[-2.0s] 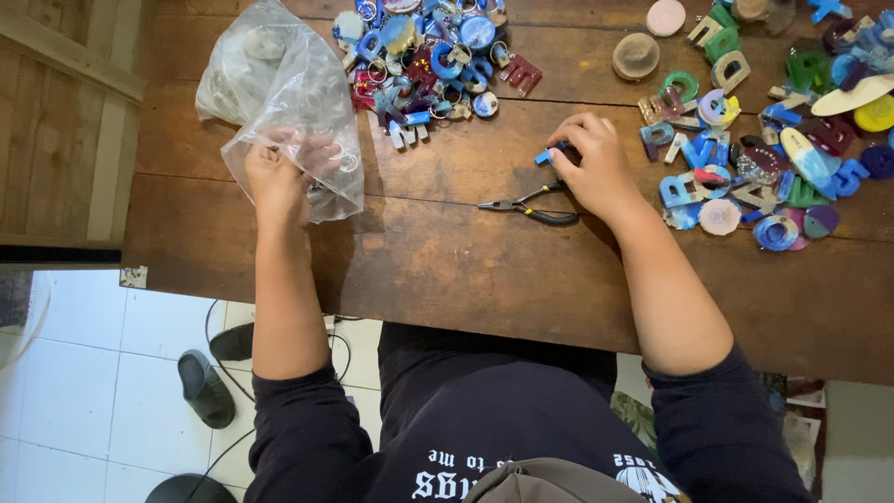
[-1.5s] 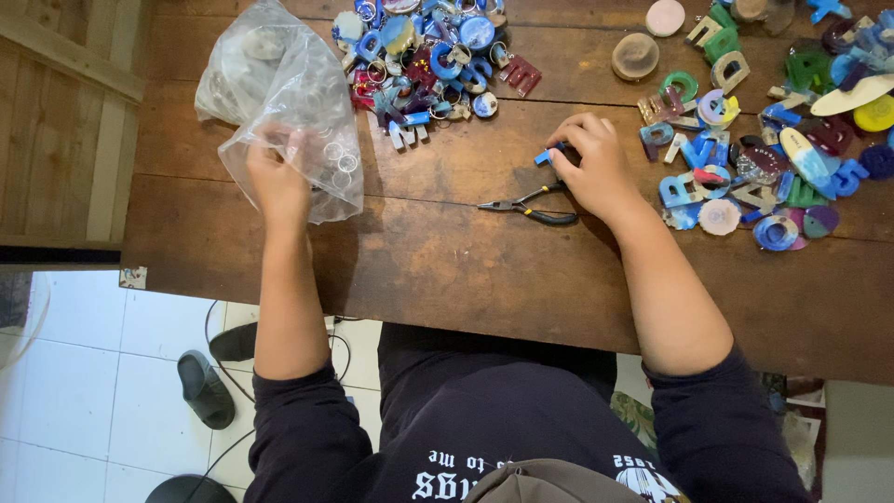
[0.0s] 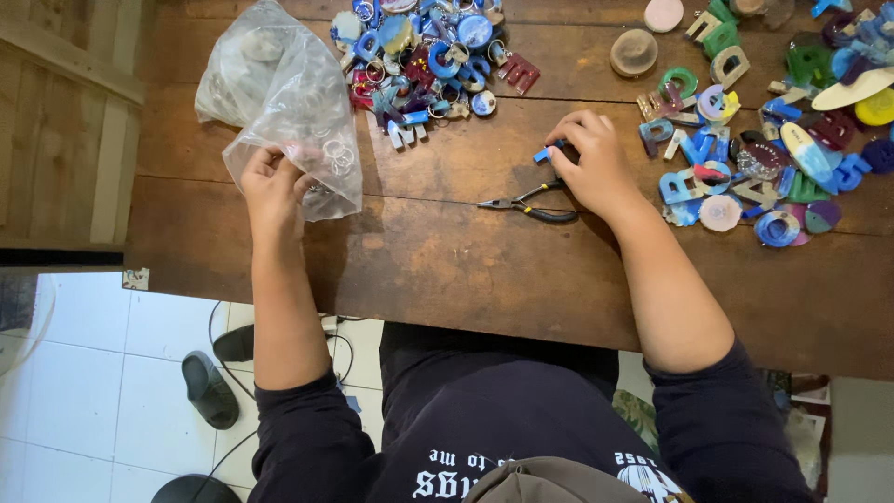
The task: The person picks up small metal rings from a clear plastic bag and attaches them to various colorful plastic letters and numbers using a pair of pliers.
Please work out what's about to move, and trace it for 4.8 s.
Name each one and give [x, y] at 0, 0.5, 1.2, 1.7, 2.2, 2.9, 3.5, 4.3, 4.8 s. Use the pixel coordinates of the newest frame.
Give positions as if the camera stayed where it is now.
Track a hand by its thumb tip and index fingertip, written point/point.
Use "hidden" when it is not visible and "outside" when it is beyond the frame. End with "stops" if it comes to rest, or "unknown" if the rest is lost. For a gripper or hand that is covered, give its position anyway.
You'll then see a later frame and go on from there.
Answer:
metal key ring with chain: hidden hidden hidden hidden hidden [287, 172] [287, 177] [492, 160] [505, 155]
left hand: [305, 148]/[300, 147] [303, 144]/[299, 141] [287, 171]/[282, 170] [341, 175]/[336, 169] [308, 156]/[303, 157] [261, 154]/[271, 154] [263, 167]/[277, 167] [474, 144]/[488, 146] [489, 147]/[501, 147]

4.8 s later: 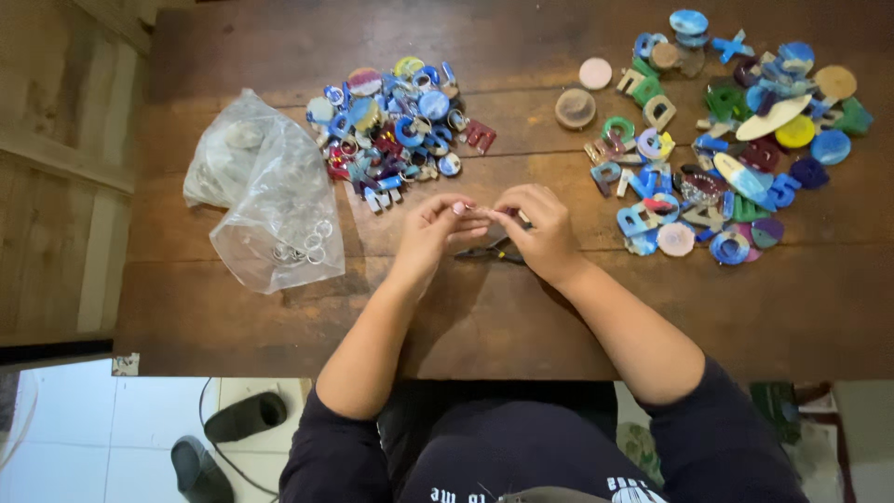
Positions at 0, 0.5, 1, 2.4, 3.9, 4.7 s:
black needle-nose pliers: [497, 253] [497, 253] [500, 255] [504, 209] [508, 220] [507, 213]
metal key ring with chain: [475, 211] [484, 227] [456, 212] [439, 207] [458, 217] [458, 209]
left hand: [460, 205]/[472, 204] [481, 223]/[482, 214] [454, 208]/[457, 200] [451, 201]/[453, 199] [459, 204]/[465, 205] [458, 203]/[458, 198]
right hand: [488, 213]/[490, 213] [485, 219]/[486, 216] [497, 274]/[506, 247] [510, 219]/[510, 209] [505, 221]/[517, 225] [503, 215]/[514, 218]

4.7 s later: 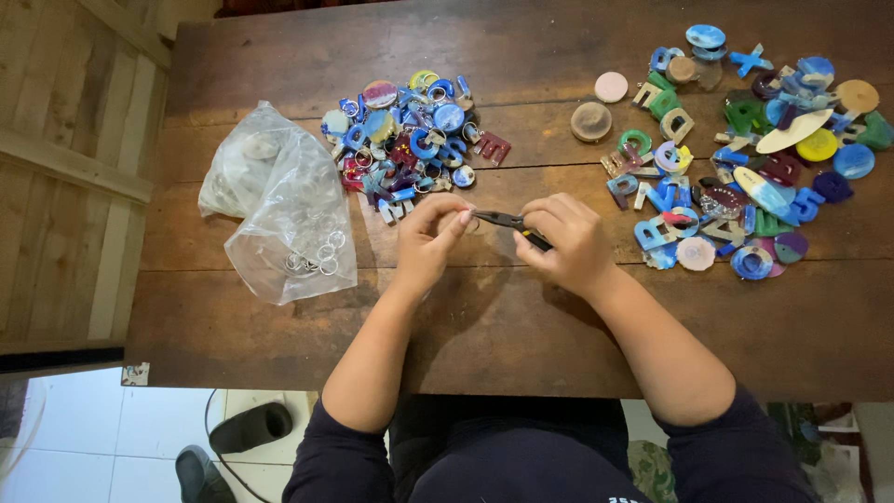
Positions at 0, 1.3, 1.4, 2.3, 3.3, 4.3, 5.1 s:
black needle-nose pliers: [521, 225] [557, 192] [557, 192] [557, 192] [557, 192] [554, 205] [529, 206]
blue plastic letter T: hidden [504, 214] [500, 217] [497, 217] hidden [486, 216] [470, 210]
left hand: [471, 214]/[470, 209] [483, 216]/[482, 213] [486, 219]/[483, 216] [487, 220]/[486, 218] [502, 234]/[501, 230] [479, 220]/[477, 215] [466, 215]/[460, 211]
right hand: [516, 227]/[527, 230] [510, 219]/[509, 210] [506, 220]/[505, 211] [499, 226]/[506, 219] [513, 229]/[514, 228] [562, 223]/[574, 214] [535, 223]/[551, 224]

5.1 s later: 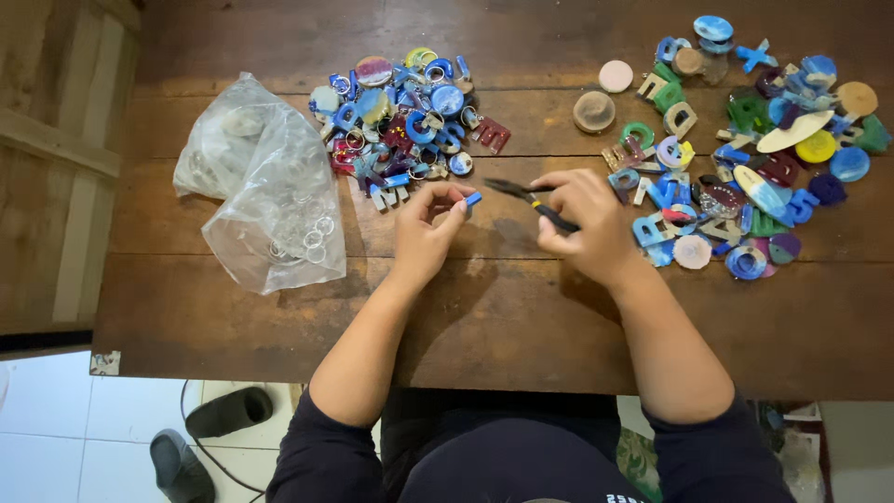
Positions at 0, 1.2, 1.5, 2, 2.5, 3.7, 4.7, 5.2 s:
black needle-nose pliers: [534, 198] [518, 213] [518, 215] [515, 220] [512, 210] [505, 218] stops
left hand: [468, 205]/[462, 200] [466, 202]/[467, 194] [468, 202]/[471, 195] [467, 199]/[469, 192] [456, 190]/[459, 186] stops
right hand: [539, 216]/[556, 217] [527, 223]/[541, 225] [524, 224]/[538, 228] [511, 226]/[527, 235] [512, 217]/[528, 221] [502, 223]/[520, 234] stops

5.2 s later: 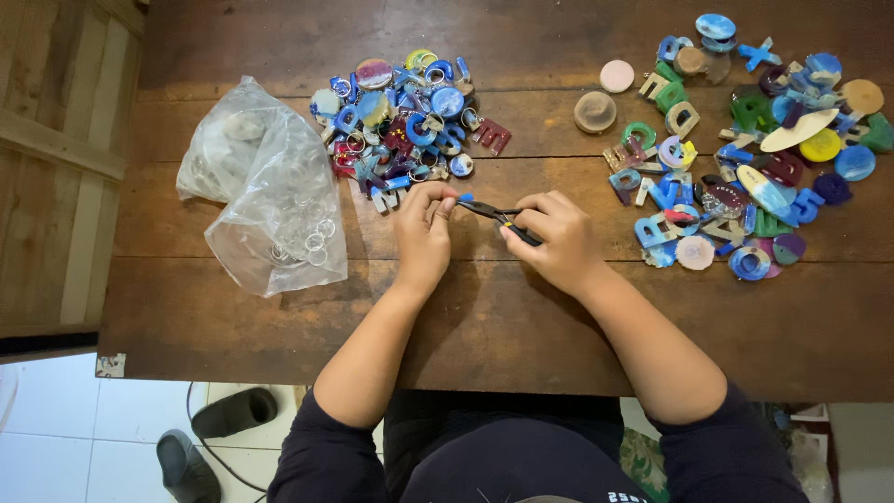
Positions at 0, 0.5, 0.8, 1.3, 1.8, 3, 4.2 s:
clear plastic bag: [265, 184] [265, 184] [265, 184] [265, 184] [265, 184] [261, 179] [257, 155]
black needle-nose pliers: [507, 219] [532, 196] [537, 193] stops
blue plastic letter T: [465, 198] [426, 185] [429, 159] [408, 113] [384, 148] stops
metal key ring with chain: [453, 205] [410, 176] hidden hidden hidden hidden hidden
left hand: [451, 195]/[454, 198] [404, 174]/[408, 170] [416, 155]/[416, 145] [404, 120]/[406, 112] [565, 230]/[563, 221] [292, 202]/[293, 179] [275, 132]/[269, 123]
right hand: [505, 225]/[523, 232] [534, 206]/[546, 203] [544, 203]/[555, 195] [546, 201]/[556, 190] [551, 190]/[556, 185] stops

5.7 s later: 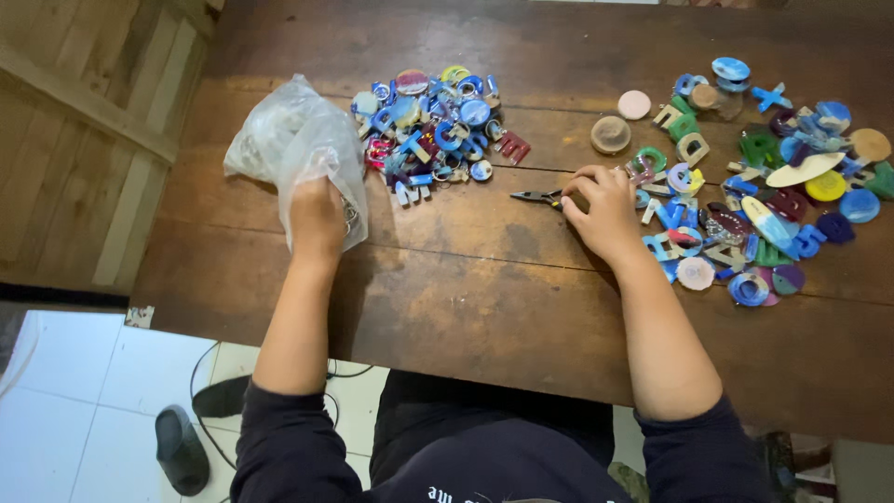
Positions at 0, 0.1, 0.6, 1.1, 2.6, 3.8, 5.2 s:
metal key ring with chain: hidden hidden [317, 219] [317, 215] hidden hidden [290, 214]
left hand: [331, 184]/[330, 193] [319, 185]/[321, 183] [307, 218]/[308, 204] [308, 211]/[312, 204] [308, 203]/[314, 215] [325, 192]/[315, 199] [274, 209]/[278, 208]

